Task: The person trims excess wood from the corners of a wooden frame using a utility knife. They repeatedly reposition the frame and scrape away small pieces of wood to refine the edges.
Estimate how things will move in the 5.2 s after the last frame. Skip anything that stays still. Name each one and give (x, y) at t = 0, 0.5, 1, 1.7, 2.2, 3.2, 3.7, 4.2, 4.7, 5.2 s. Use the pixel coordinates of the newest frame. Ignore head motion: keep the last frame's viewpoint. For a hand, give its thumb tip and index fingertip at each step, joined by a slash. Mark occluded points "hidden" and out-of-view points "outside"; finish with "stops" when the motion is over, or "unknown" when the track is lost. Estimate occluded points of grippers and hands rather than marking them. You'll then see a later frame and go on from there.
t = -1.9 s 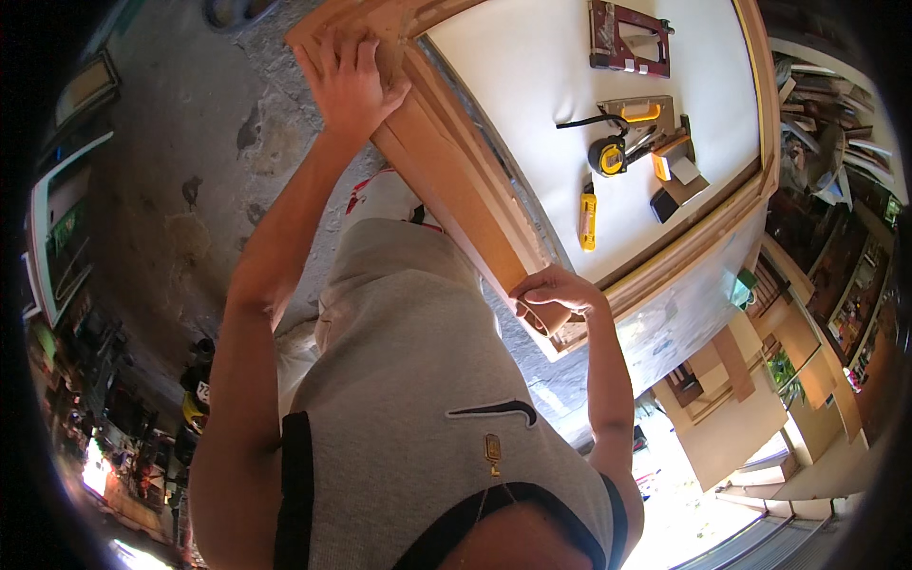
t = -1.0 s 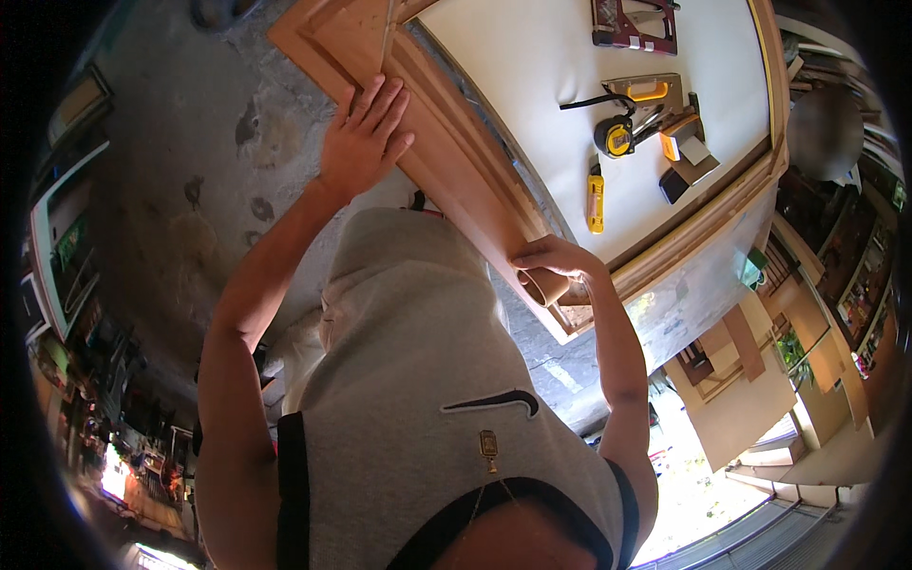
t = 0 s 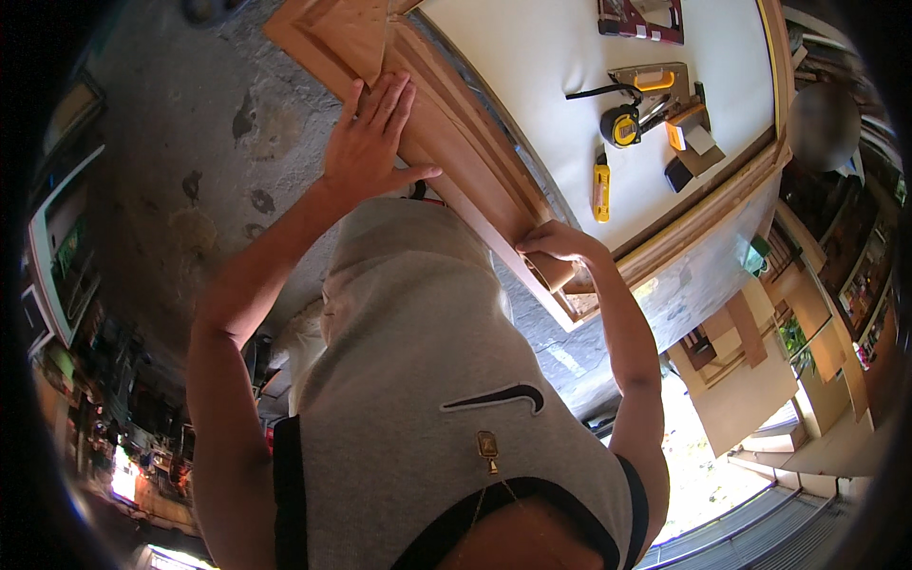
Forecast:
roll of brown tape: (550, 269) (546, 266) (540, 255) (577, 308) (585, 331) (590, 326) (600, 335) (613, 332) (611, 331) (619, 335)
left hand: (438, 169)/(411, 84) (454, 175)/(416, 97) (502, 259)/(511, 227) (534, 146)/(475, 104) unknown
right hand: (517, 250)/(521, 251) (513, 242)/(518, 250) (522, 220)/(512, 226) (565, 322)/(573, 303) (571, 344)/(585, 326) (579, 332)/(590, 322) (590, 337)/(599, 335) (601, 332)/(610, 328) (602, 331)/(609, 326) (611, 330)/(618, 325)

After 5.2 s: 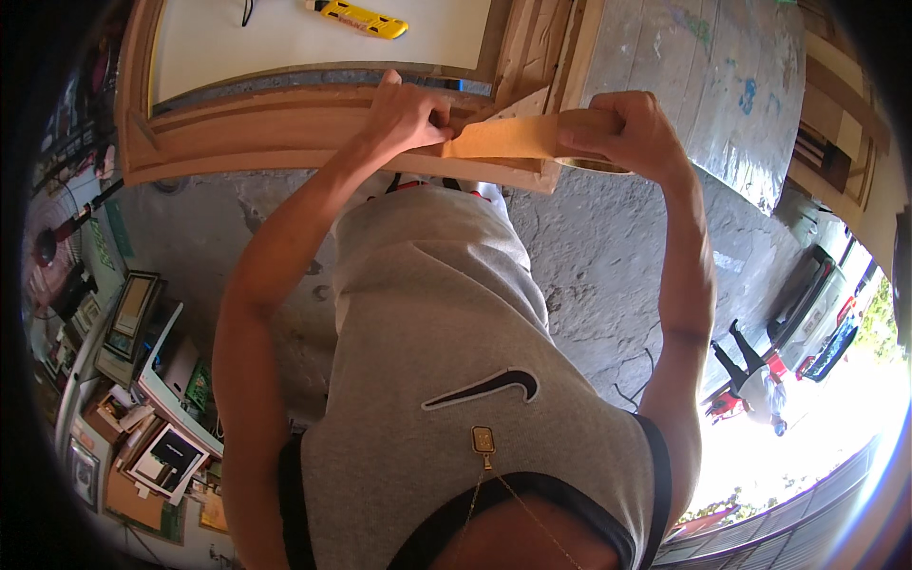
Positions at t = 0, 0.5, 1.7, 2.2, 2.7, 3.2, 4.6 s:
roll of brown tape: (590, 138) (597, 141) (582, 166) (570, 160) (556, 138) (547, 141) hidden
left hand: (448, 133)/(435, 127) (453, 131)/(434, 127) (463, 123)/(440, 113) (468, 121)/(459, 107) (493, 186)/(508, 132) (447, 133)/(442, 105) (292, 163)/(294, 119)
right hand: (562, 137)/(586, 127) (567, 102)/(587, 111) (567, 165)/(590, 170) (555, 165)/(557, 157) (534, 143)/(552, 120) (452, 146)/(478, 107) (369, 160)/(399, 125)

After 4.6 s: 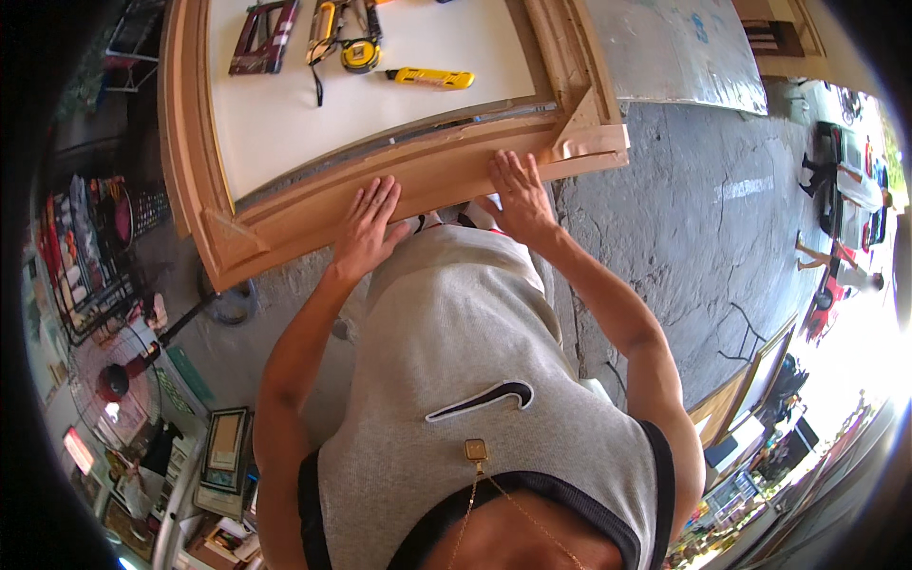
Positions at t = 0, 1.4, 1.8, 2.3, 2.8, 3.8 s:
yellow and black utility knife: (430, 78) (430, 78) (430, 78) (430, 78) (625, 90) (645, 176)
left hand: (407, 225)/(396, 184) (489, 203)/(488, 172) (532, 189)/(531, 164) (540, 155)/(535, 150) (577, 145)/(555, 130) (597, 149)/(593, 116)
right hand: (480, 199)/(493, 162) (515, 181)/(511, 171) (610, 117)/(610, 112) (429, 95)/(413, 70) (619, 85)/(612, 80) (624, 154)/(628, 169)

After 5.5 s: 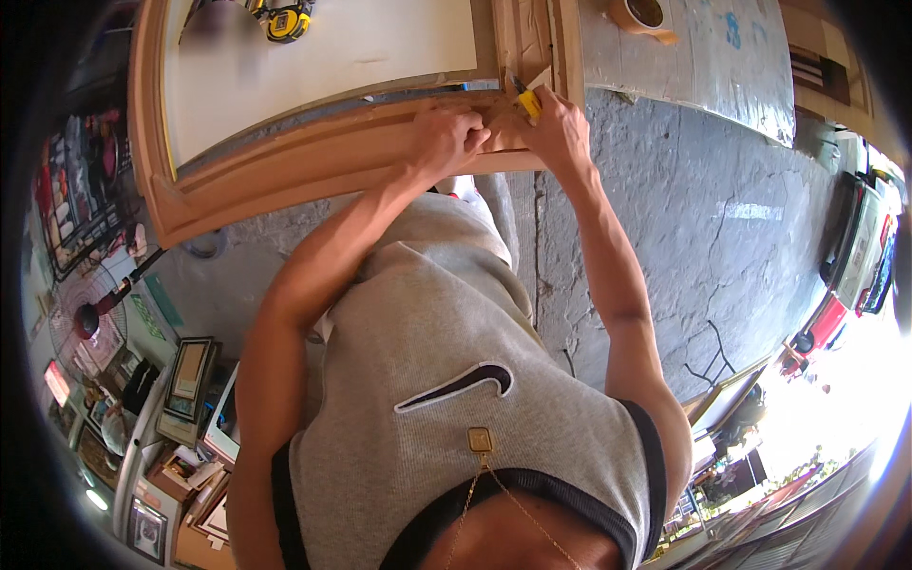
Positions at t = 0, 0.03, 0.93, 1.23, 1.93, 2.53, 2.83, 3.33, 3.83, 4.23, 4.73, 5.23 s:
yellow and black utility knife: (527, 103) (528, 103) (481, 161) (477, 152) (469, 148) (464, 147) (469, 153) (471, 155) (473, 155) (480, 165) (510, 176) (552, 169)
left hand: (487, 131)/(473, 136) (486, 134)/(471, 139) (464, 145)/(460, 138) (466, 145)/(461, 140) (473, 147)/(465, 145) (472, 148)/(470, 143) (472, 147)/(471, 142) (473, 148)/(470, 143) (471, 146)/(470, 141) (472, 149)/(470, 141) (478, 158)/(477, 145) (486, 134)/(486, 131)
right hand: (512, 113)/(534, 97) (511, 114)/(534, 99) (476, 173)/(489, 165) (473, 167)/(488, 156) (476, 163)/(494, 173) (472, 164)/(494, 174) (476, 169)/(496, 178) (480, 176)/(499, 185) (483, 174)/(498, 176) (490, 178)/(504, 184) (505, 168)/(518, 174) (541, 157)/(557, 165)

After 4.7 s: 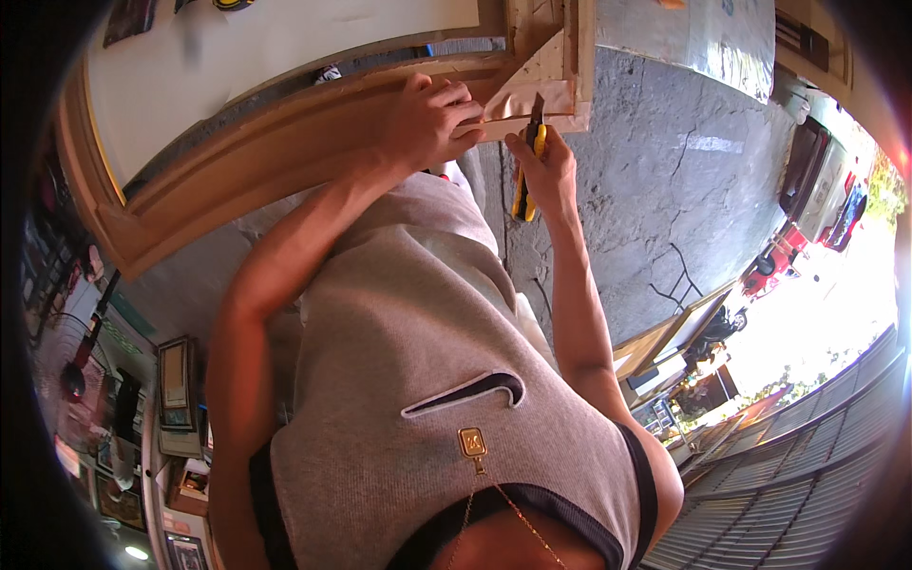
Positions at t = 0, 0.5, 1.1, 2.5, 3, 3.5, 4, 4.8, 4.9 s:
yellow and black utility knife: (530, 160) (558, 141) (555, 125) (552, 108) (554, 115) (556, 113) (478, 97) (568, 124) (565, 127)
left hand: (480, 131)/(478, 117) (483, 103)/(484, 99) (514, 100)/(514, 97) (463, 100)/(471, 93) (422, 112)/(419, 105) (428, 110)/(421, 108) (438, 104)/(434, 100) (451, 107)/(441, 103) (456, 102)/(450, 94)
right hand: (508, 140)/(520, 145) (540, 123)/(555, 131) (537, 114)/(551, 118) (537, 99)/(546, 94) (530, 97)/(545, 103) (528, 99)/(544, 104) (456, 109)/(481, 85) (547, 111)/(562, 113) (549, 112)/(557, 114)

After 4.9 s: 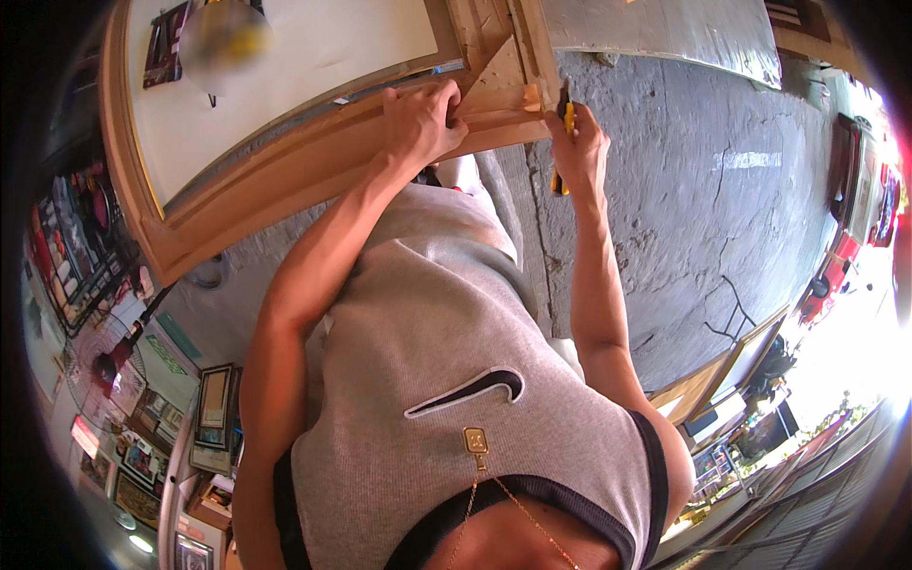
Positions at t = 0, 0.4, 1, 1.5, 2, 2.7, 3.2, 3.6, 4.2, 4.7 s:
yellow and black utility knife: (566, 130) (535, 117) (534, 112) (533, 134) (570, 140) (556, 106) (553, 97) (561, 108) (560, 86) (568, 95)
left hand: (458, 118)/(451, 111) (529, 76)/(536, 76) (526, 79)/(530, 78) (529, 78)/(531, 81) (522, 93)/(529, 84) (525, 87)/(527, 79) (526, 80)/(524, 77) (527, 75)/(537, 53) (514, 41)/(513, 26) (500, 103)/(496, 99)
right hand: (546, 116)/(558, 119) (522, 112)/(534, 116) (520, 107)/(530, 106) (522, 133)/(534, 129) (542, 133)/(566, 131) (533, 103)/(560, 98) (532, 102)/(560, 95) (523, 103)/(566, 100) (520, 92)/(566, 87) (527, 85)/(563, 73)

